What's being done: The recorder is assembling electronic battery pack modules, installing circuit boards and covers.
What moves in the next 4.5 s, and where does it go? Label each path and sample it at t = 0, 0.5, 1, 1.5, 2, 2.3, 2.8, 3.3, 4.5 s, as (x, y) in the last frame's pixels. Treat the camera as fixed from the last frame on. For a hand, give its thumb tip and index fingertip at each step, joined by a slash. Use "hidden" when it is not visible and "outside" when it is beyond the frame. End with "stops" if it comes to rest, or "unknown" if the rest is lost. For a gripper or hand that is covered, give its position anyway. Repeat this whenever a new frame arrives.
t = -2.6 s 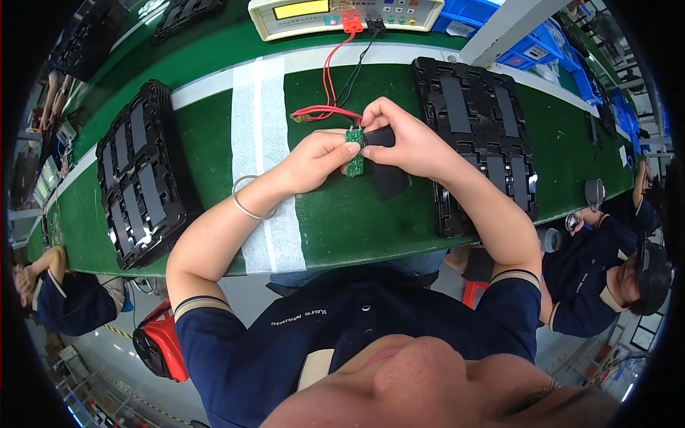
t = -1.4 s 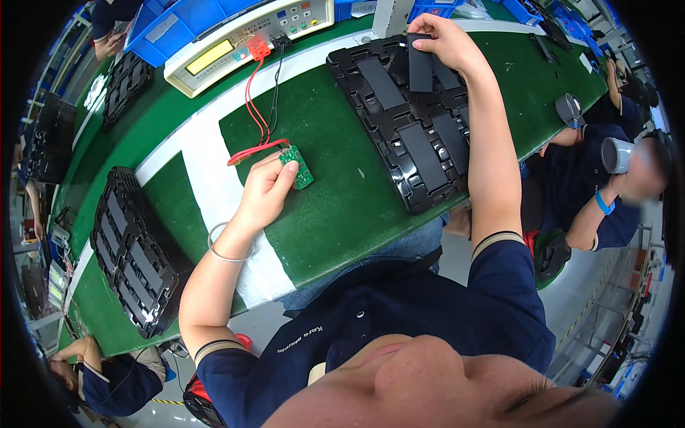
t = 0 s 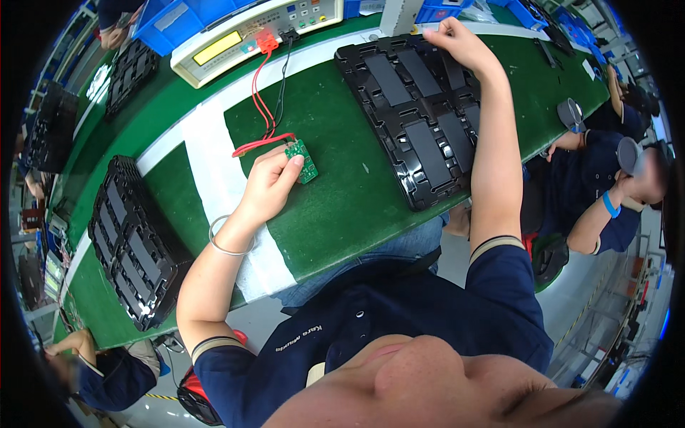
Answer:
green circuit board with test leads: (302, 162) (301, 153) (299, 150) (300, 150) (298, 147) (298, 150) (300, 153) (297, 154) (293, 146)
flat black battery pack: (454, 68) (338, 134) (324, 149) (326, 148) (327, 144) (398, 51) (457, 59) (445, 66) (445, 66)
flat black battery pack: (474, 121) (474, 121) (474, 121) (474, 121) (474, 121) (474, 121) (474, 121) (474, 121) (320, 141)
left hand: (300, 157)/(291, 175) (302, 149)/(304, 169) (296, 144)/(307, 162) (295, 145)/(308, 160) (294, 141)/(306, 159) (294, 145)/(303, 163) (297, 148)/(301, 166) (295, 151)/(298, 168) (287, 140)/(300, 157)
right hand: (427, 36)/(435, 33) (317, 118)/(306, 103) (307, 147)/(301, 129) (307, 147)/(306, 130) (309, 144)/(307, 126) (396, 25)/(386, 8) (451, 38)/(450, 30) (455, 74)/(463, 85) (303, 132)/(297, 116)

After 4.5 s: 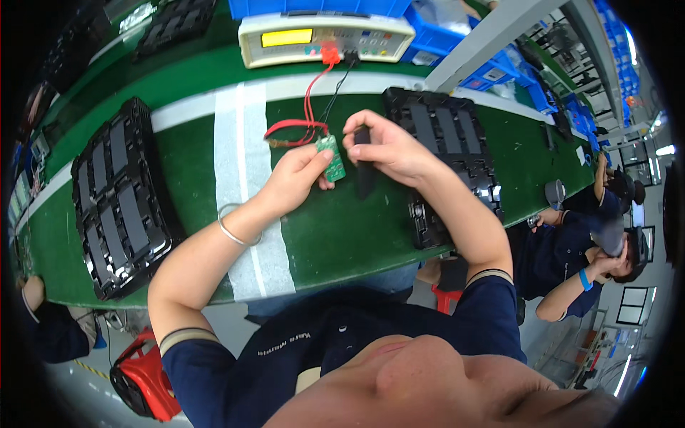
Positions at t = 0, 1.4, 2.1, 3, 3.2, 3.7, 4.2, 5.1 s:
flat black battery pack: (364, 163) (358, 168) (438, 167) (485, 195) stops
flat black battery pack: (462, 179) (462, 179) (462, 179) (462, 179) (465, 202) (471, 183) (367, 168) (361, 170)
right hand: (351, 150)/(348, 132) (341, 153)/(343, 139) (421, 146)/(424, 127) (472, 163)/(469, 159) (454, 163)/(460, 162) (458, 174)/(456, 149) (348, 163)/(350, 145) (343, 160)/(349, 144)

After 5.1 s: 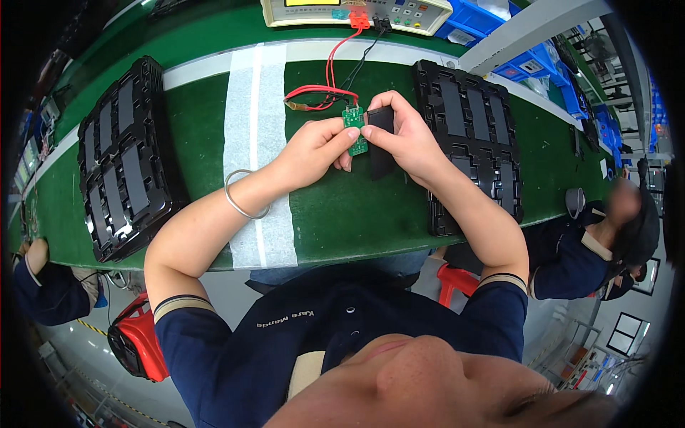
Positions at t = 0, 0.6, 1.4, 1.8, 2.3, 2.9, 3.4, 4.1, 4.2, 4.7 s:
flat black battery pack: (381, 143) (381, 144) (380, 147) (382, 149) (493, 157) (488, 187) stops
flat black battery pack: (465, 190) (465, 190) (465, 190) (465, 190) (465, 190) (465, 190) (469, 190) (388, 144) stops
right hand: (363, 130)/(371, 114) (363, 133)/(369, 116) (361, 135)/(367, 118) (359, 136)/(365, 120) (492, 136)/(496, 123) (493, 162)/(488, 146) (464, 174)/(473, 160) (369, 134)/(368, 104) (368, 135)/(368, 104) (367, 138)/(367, 110)

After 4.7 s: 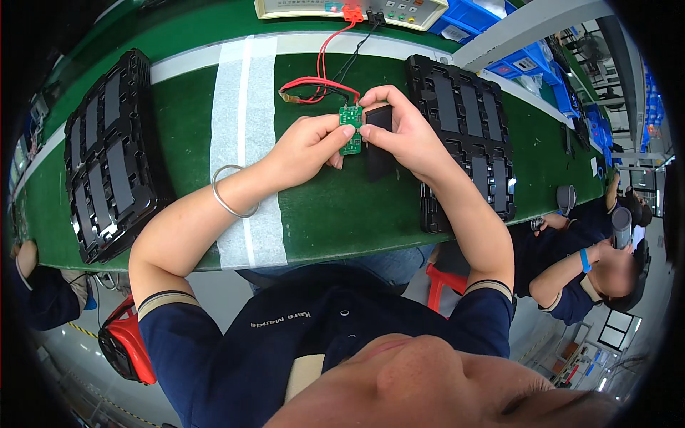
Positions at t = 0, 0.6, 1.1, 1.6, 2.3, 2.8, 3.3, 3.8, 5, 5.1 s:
green circuit board with test leads: (350, 129) (349, 133) (347, 132) (351, 137) (348, 137) (349, 134) (360, 131) hidden (371, 109) (370, 110)
flat black battery pack: (471, 110) (471, 110) (471, 110) (471, 110) (471, 110) (485, 108) (496, 87) (141, 40) (86, 120) (86, 119)
flat black battery pack: (492, 116) (492, 116) (492, 116) (492, 116) (492, 116) (509, 114) (522, 100) (194, 5) (105, 96) (106, 95)
flat black battery pack: (500, 185) (500, 185) (500, 185) (500, 185) (500, 185) (516, 190) (529, 197) (216, 122) (121, 165) (120, 163)
flat black battery pack: (479, 179) (479, 179) (479, 179) (479, 179) (479, 179) (491, 189) (508, 197) (160, 154) (98, 189) (97, 187)
flat black battery pack: (380, 142) (378, 145) (373, 145) (481, 162) (446, 182) (451, 183) (473, 192) (132, 172) (83, 208) (83, 205)
black plastic battery tray: (468, 143) (468, 143) (468, 143) (468, 143) (463, 144) (475, 143) (485, 135) (147, 102) (93, 157) (93, 154)
left hand: (350, 129)/(344, 148) (350, 129)/(346, 152) (348, 128)/(344, 149) (355, 138)/(337, 153) (350, 138)/(335, 154) (352, 135)/(336, 152) (362, 132)/(342, 151) (362, 132)/(350, 138) (373, 126)/(350, 135) (369, 126)/(350, 133)
right hand: (362, 132)/(362, 103) (360, 134)/(362, 108) (358, 132)/(360, 108) (489, 139)/(493, 128) (507, 178)/(515, 179) (521, 178)/(524, 180) (537, 186)/(527, 147) (234, 102)/(240, 42) (133, 140)/(120, 132) (134, 145)/(123, 139)

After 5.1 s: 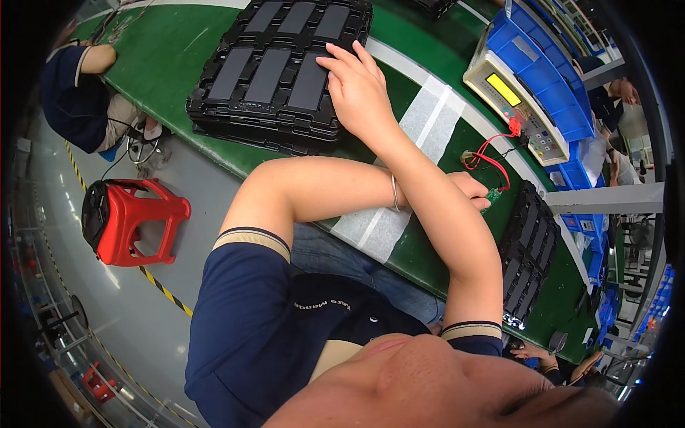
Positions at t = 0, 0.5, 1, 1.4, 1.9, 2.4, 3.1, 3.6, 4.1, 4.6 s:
green circuit board with test leads: (491, 198) (491, 206) (479, 209) (472, 204) stops
flat black battery pack: (529, 224) (529, 224) (529, 224) (525, 225) (539, 223) (489, 222) (491, 223) (490, 222) (497, 228) (539, 226)
right hand: (330, 80)/(322, 66) (320, 117)/(324, 93) (553, 205)/(548, 204) (532, 196)/(535, 203) (538, 207)/(543, 199) (481, 212)/(490, 199) (483, 209)/(492, 202) (481, 210)/(491, 200) (488, 217)/(498, 204) (539, 208)/(547, 204)

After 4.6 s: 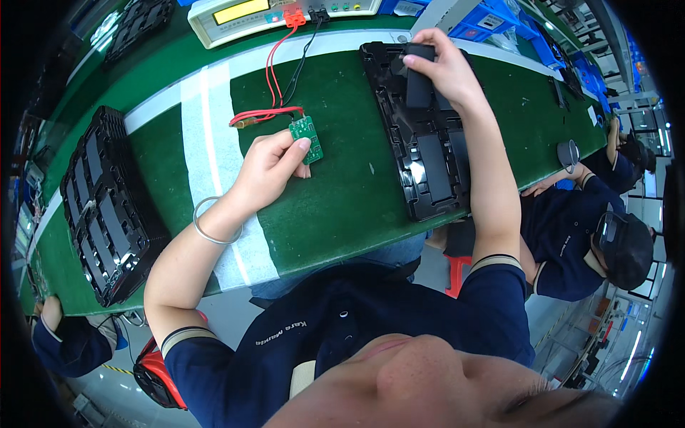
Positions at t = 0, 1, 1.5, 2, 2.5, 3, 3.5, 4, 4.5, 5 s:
green circuit board with test leads: (311, 139) (307, 142) (310, 143) (314, 138) (314, 136) (321, 137) (327, 134) (324, 133) (321, 132) (319, 130)
flat black battery pack: (420, 77) hidden hidden (408, 85) stops
stack of black battery trays: hidden hidden hidden outside outside outside hidden (64, 82) (58, 133) (32, 180)
right hand: (404, 58)/(412, 44) (435, 75)/(431, 70) (413, 67)/(406, 79) outside outside outside unknown

